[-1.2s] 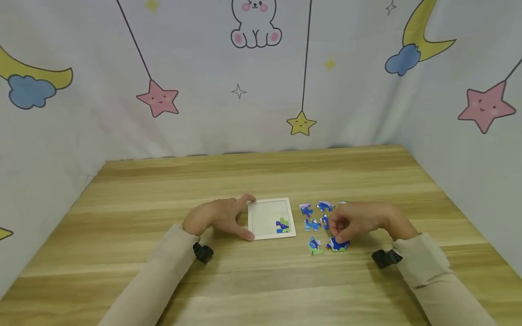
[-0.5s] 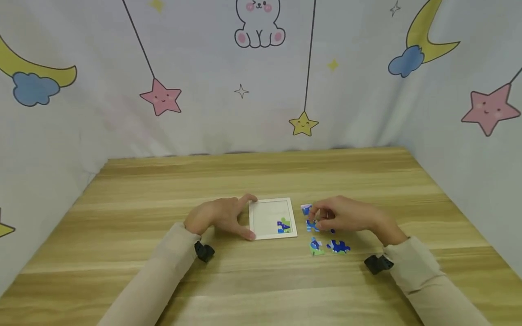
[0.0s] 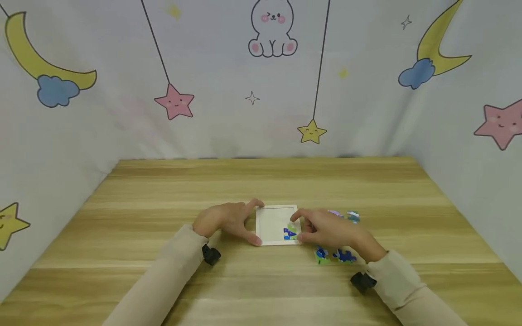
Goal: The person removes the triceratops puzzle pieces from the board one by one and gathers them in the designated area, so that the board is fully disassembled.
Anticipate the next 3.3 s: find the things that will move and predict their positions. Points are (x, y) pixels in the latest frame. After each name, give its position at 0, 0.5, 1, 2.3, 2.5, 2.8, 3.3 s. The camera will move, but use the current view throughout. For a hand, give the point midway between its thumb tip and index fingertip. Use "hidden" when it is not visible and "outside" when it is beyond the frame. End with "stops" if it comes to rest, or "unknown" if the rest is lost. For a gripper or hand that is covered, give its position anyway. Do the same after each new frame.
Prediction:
blue and green puzzle piece: (290, 233) (290, 235) (291, 235) (367, 257) stops
right hand: (290, 229) (283, 235) (286, 231) (354, 245) (362, 250) (360, 249) (358, 248)

